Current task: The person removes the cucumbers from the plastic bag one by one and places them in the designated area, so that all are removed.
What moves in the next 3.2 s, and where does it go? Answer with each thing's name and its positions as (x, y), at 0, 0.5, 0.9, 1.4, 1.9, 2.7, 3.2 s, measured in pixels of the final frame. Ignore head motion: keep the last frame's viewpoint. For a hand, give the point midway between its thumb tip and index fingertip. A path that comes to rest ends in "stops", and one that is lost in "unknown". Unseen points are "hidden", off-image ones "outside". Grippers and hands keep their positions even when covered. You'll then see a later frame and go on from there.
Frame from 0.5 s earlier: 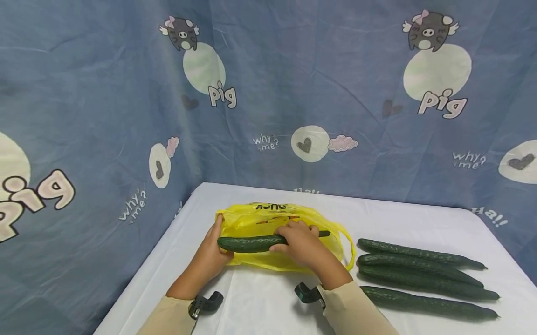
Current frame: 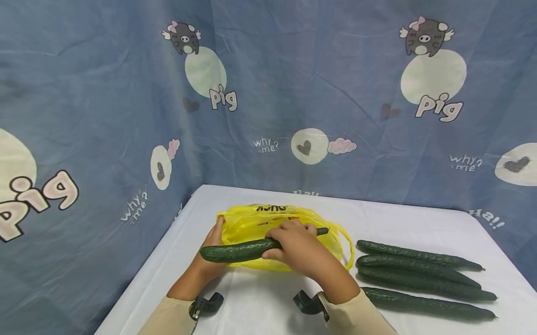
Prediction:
dark green cucumber: (262, 248) (286, 246) (313, 253) (342, 265) (374, 274) (423, 305) (436, 321)
right hand: (255, 247) (279, 247) (301, 254) (326, 265) (354, 272) (402, 302) (415, 320)

